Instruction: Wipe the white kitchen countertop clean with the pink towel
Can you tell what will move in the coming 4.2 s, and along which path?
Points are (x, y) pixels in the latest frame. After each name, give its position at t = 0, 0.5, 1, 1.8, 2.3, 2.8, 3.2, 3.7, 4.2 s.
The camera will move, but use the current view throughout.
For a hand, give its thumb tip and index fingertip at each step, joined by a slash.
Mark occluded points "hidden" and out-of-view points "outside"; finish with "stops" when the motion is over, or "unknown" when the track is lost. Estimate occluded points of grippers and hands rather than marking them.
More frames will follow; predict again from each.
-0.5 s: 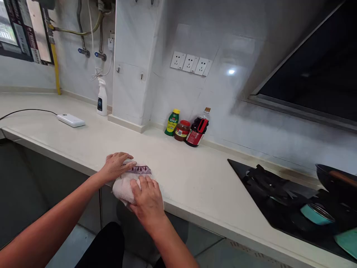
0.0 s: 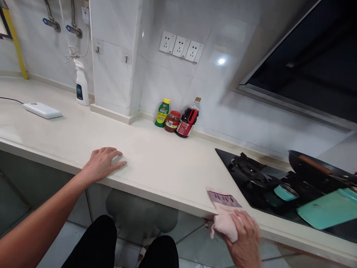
pink towel: (226, 216) (320, 260) (279, 233) (200, 201) (275, 202) (247, 203) (244, 222) (229, 186) hidden
right hand: (222, 225)/(231, 214) (319, 245)/(353, 267) (280, 228)/(282, 226) (202, 202)/(207, 193) (278, 193)/(282, 191) (242, 197)/(241, 191) (244, 214)/(243, 209) (223, 175)/(226, 180) unknown

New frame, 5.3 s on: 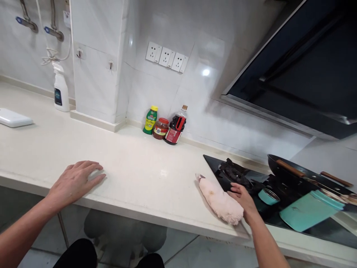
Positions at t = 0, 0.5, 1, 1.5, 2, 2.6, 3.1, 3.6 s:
pink towel: (220, 201) (217, 204) (204, 170) (135, 155) (191, 167) (170, 175) (143, 196) hidden
right hand: (227, 188)/(229, 184) (211, 204)/(217, 195) (195, 167)/(203, 162) (131, 164)/(134, 152) (186, 166)/(191, 161) (167, 177)/(172, 169) (146, 205)/(147, 189) unknown

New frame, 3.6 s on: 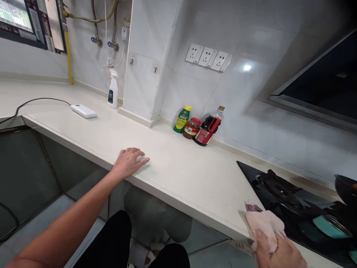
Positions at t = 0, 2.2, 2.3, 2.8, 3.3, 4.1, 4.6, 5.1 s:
pink towel: hidden (159, 197) (146, 186) (212, 221) (198, 208) (180, 190) (228, 192) hidden
left hand: (147, 159)/(144, 158) (144, 159)/(141, 162) (144, 158)/(140, 161) (141, 155)/(138, 159) (146, 157)/(142, 162) (141, 157)/(139, 160) (141, 163)/(140, 163) (144, 162)/(144, 163)

